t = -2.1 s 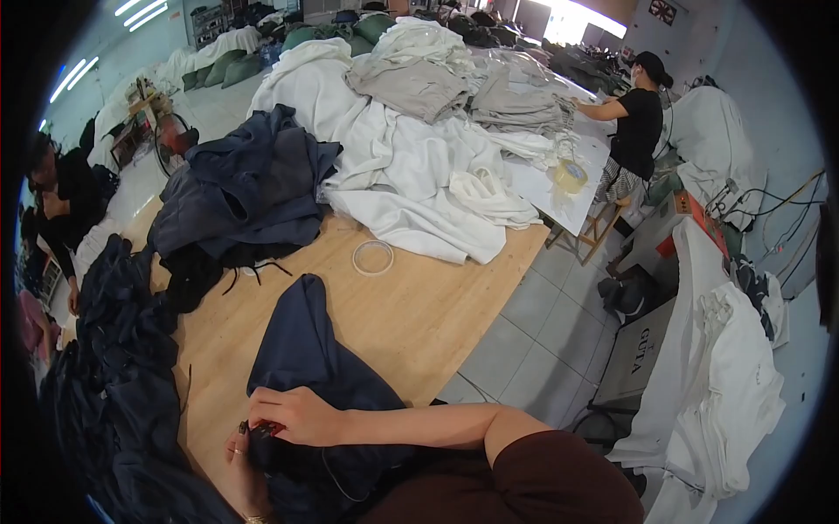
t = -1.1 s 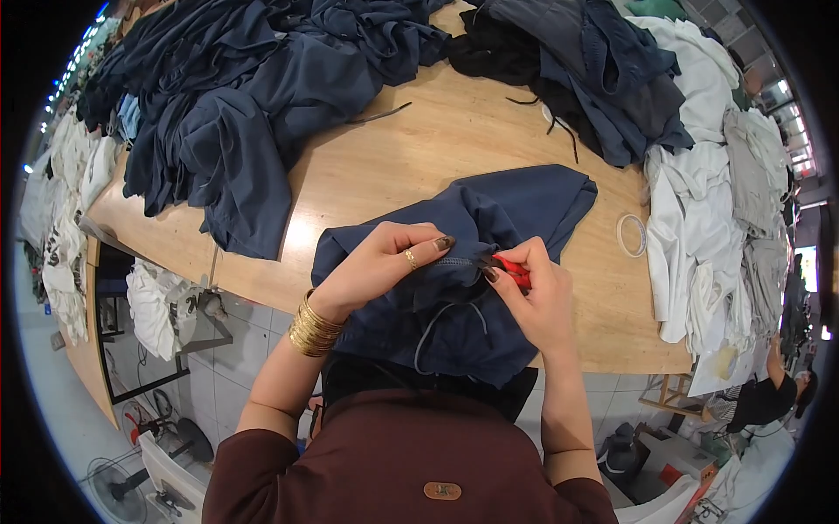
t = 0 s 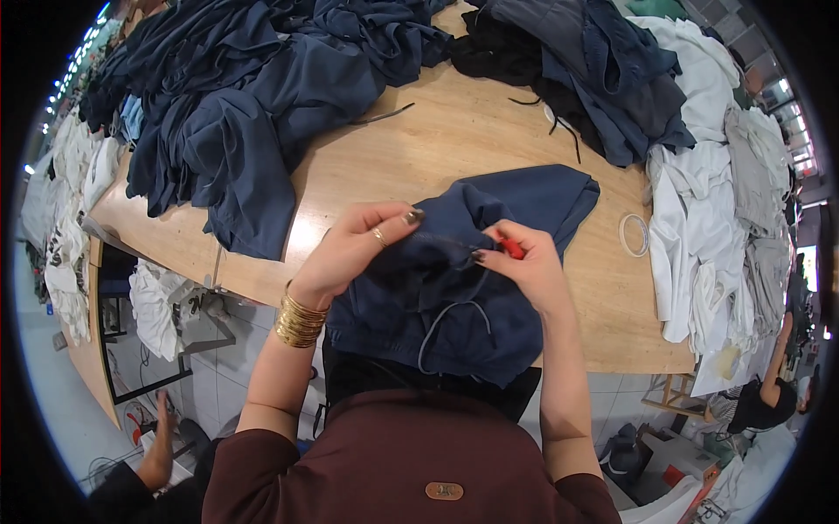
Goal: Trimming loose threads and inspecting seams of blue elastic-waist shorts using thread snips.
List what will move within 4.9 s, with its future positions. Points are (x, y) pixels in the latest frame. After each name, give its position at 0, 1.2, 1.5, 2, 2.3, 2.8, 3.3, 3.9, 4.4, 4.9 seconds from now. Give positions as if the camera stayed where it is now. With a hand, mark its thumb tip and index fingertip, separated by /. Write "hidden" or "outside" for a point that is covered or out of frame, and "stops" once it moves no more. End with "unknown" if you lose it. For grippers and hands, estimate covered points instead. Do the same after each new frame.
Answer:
red thread snips: (511, 248) (486, 308) (479, 355) (543, 257) (628, 142) (630, 147) hidden (599, 209) (515, 207) (548, 263)
blue drawstring shorts: (452, 272) (462, 237) (470, 244) (459, 235) (466, 159) (413, 168) outside (599, 63) stops
left hand: (410, 216)/(426, 222) (388, 291)/(406, 261) (379, 317)/(402, 298) (405, 288)/(424, 253) (306, 126)/(349, 111) (236, 126)/(236, 131) unknown
right hand: (476, 257)/(480, 247) (481, 311)/(479, 296) (464, 367)/(466, 339) (523, 257)/(529, 242) (619, 151)/(622, 131) (613, 167)/(611, 149) unknown

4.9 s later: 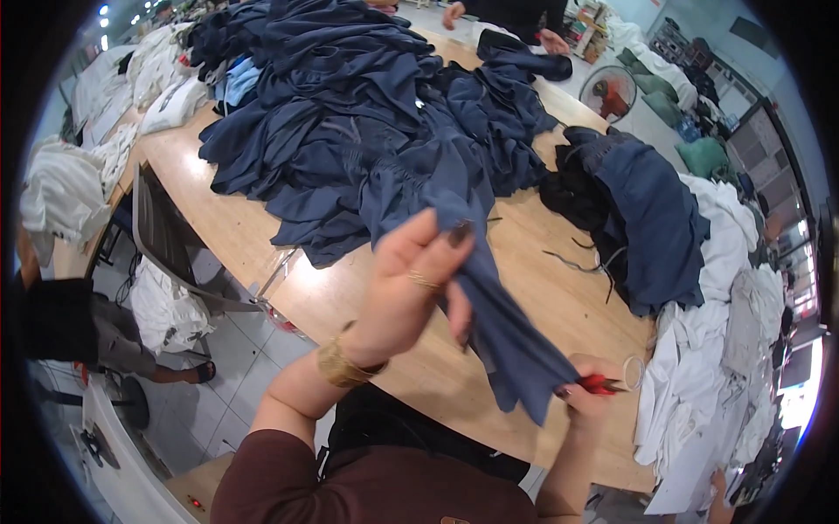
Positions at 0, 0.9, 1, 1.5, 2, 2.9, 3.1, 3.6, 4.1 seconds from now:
red thread snips: (598, 384) (543, 316) (553, 344) (520, 381) (563, 347) (580, 353) (587, 360) (534, 381) (538, 380)
blue drawstring shorts: (439, 223) (449, 270) (460, 271) (482, 277) (501, 289) (504, 304) stops
left hand: (455, 237)/(476, 236) (478, 331)/(485, 321) (478, 358)/(488, 346) (478, 339)/(473, 335) (458, 324)/(454, 325) (489, 366)/(491, 360) (493, 359)/(494, 362) (501, 353)/(503, 364) (500, 354)/(503, 364)
right hand: (557, 383)/(562, 377) (531, 313)/(534, 298) (545, 338)/(549, 325) (516, 379)/(528, 373) (538, 352)/(542, 352) (556, 357)/(561, 362) (559, 358)/(564, 357) (514, 383)/(535, 360) (514, 383)/(533, 361)

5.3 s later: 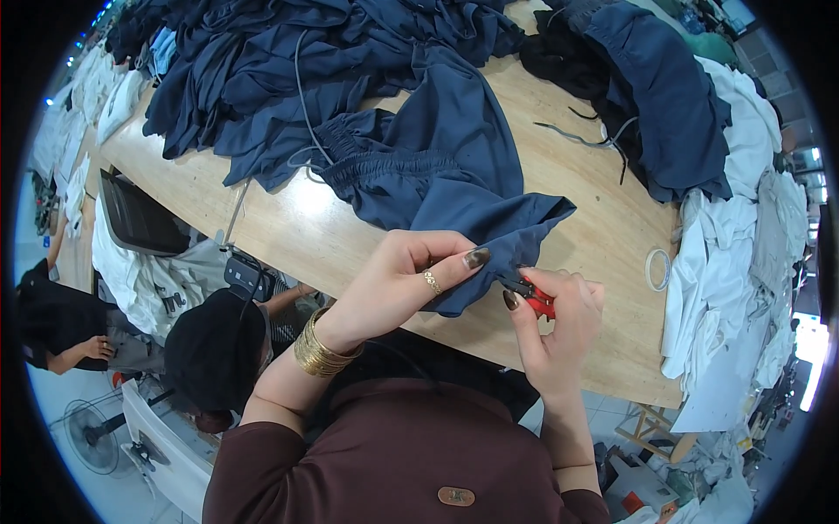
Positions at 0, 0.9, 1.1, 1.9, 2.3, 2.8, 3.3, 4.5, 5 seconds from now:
red thread snips: (535, 299) (552, 283) (564, 301) (570, 268) (599, 295) (561, 276) (611, 237) (631, 261) (653, 262)
blue drawstring shorts: (433, 181) (434, 181) (435, 182) (435, 185) (440, 184) (427, 180) (429, 174) (461, 196) (472, 204)
left hand: (474, 258)/(484, 273) (478, 257)/(489, 275) (483, 262)/(488, 281) (485, 283)/(481, 284) (421, 243)/(437, 235) (458, 284)/(470, 281) (444, 261)/(453, 250) (485, 269)/(499, 259) (482, 250)/(496, 258)
right hand: (511, 298)/(526, 275) (513, 286)/(534, 263) (524, 278)/(538, 264) (526, 267)/(534, 273) (564, 287)/(569, 269) (536, 283)/(528, 238) (580, 236)/(577, 226) (601, 244)/(594, 250) (622, 243)/(615, 243)

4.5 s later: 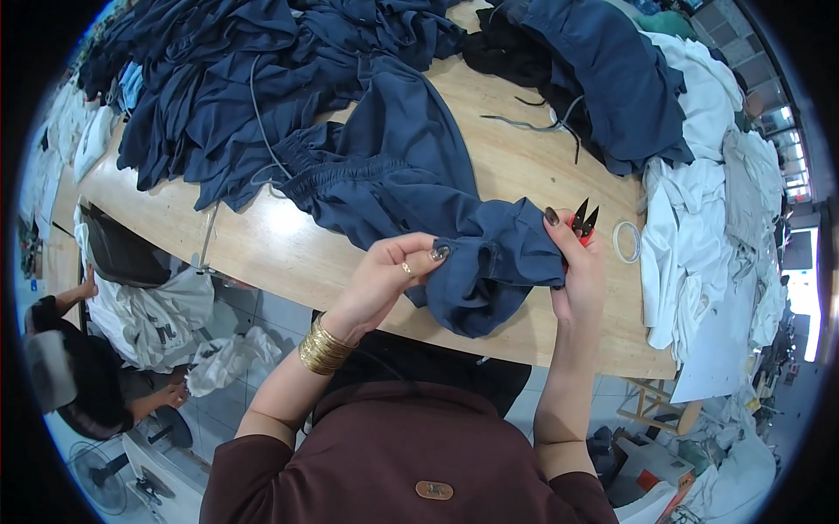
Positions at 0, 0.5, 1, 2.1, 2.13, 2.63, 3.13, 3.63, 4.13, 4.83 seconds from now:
red thread snips: (583, 228) (607, 226) (514, 256) (507, 259) (507, 259) (512, 260) (518, 260) (513, 263) stops
left hand: (439, 256)/(453, 246) (428, 235)/(443, 241) (449, 240)/(460, 240) (447, 254)/(456, 236) (447, 255)/(455, 237) (449, 255)/(461, 236) (442, 248)/(454, 242) (445, 253)/(458, 249) (445, 256)/(457, 249) (438, 251)/(457, 246)
right hand: (550, 216)/(544, 223) (571, 213)/(566, 214) (486, 259)/(513, 238) (481, 255)/(505, 243) (481, 254)/(505, 243) (484, 254)/(497, 247) (489, 263)/(514, 249) (485, 264)/(511, 254) (488, 262)/(511, 256) (477, 272)/(504, 240)

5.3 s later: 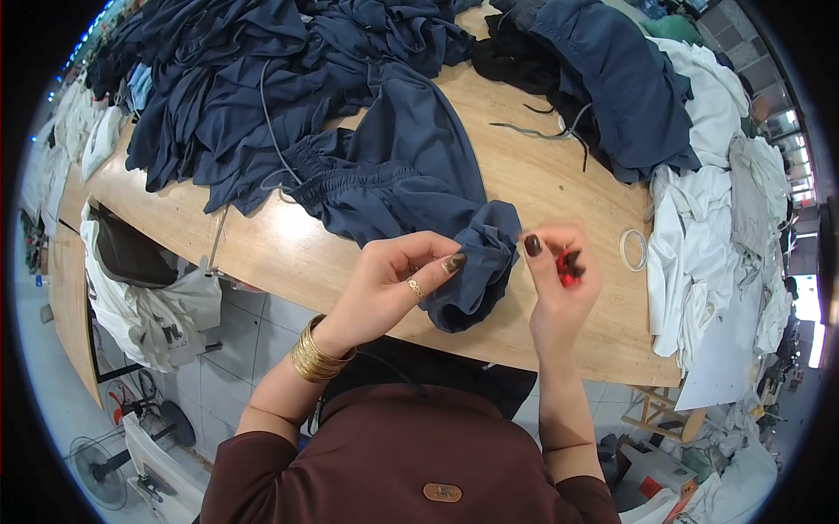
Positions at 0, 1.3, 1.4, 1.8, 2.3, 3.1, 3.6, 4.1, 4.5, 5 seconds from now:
red thread snips: (568, 267) (593, 271) (609, 277) (535, 266) (550, 260) (541, 268) (539, 272) (534, 279) (522, 278) (515, 283)
left hand: (451, 269)/(465, 262) (487, 264)/(487, 253) (477, 251)/(474, 240) (473, 274)/(483, 251) (472, 273)/(471, 259) (454, 247)/(451, 251) (445, 245)/(450, 246) (461, 269)/(459, 263) (460, 254)/(466, 262) (458, 257)/(467, 254)
right hand: (520, 242)/(524, 228) (547, 275)/(543, 233) (562, 279)/(558, 237) (500, 269)/(500, 248) (512, 257)/(514, 255) (497, 276)/(488, 264) (494, 282)/(486, 267) (493, 283)/(493, 274) (495, 279)/(509, 253) (497, 284)/(506, 265)

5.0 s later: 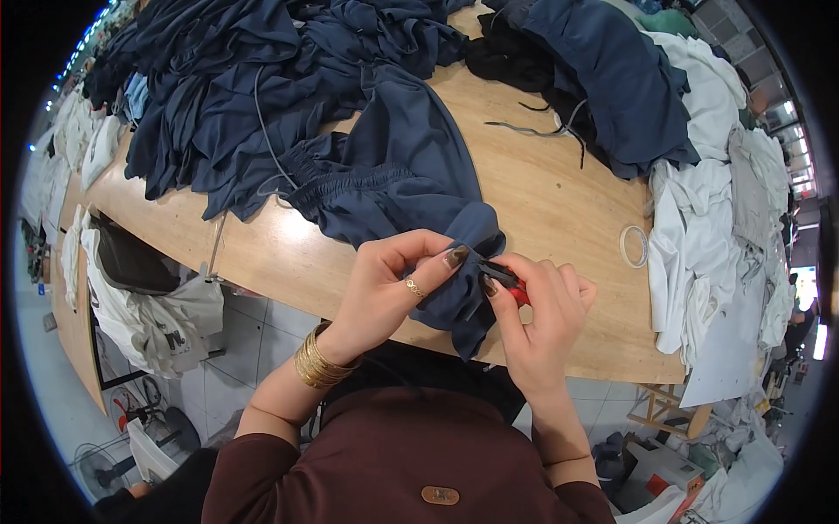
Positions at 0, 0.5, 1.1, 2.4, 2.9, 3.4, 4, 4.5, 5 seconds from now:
red thread snips: (511, 283) (511, 280) (513, 280) (516, 288) (521, 288) (522, 287) (530, 284) (547, 316) (538, 292)
left hand: (452, 259)/(461, 255) (452, 258)/(466, 254) (460, 270)/(466, 259) (458, 271)/(465, 264) (461, 274)/(468, 268) (460, 274)/(467, 267) (462, 276)/(468, 269) (465, 282)/(470, 271) (465, 287)/(470, 275)

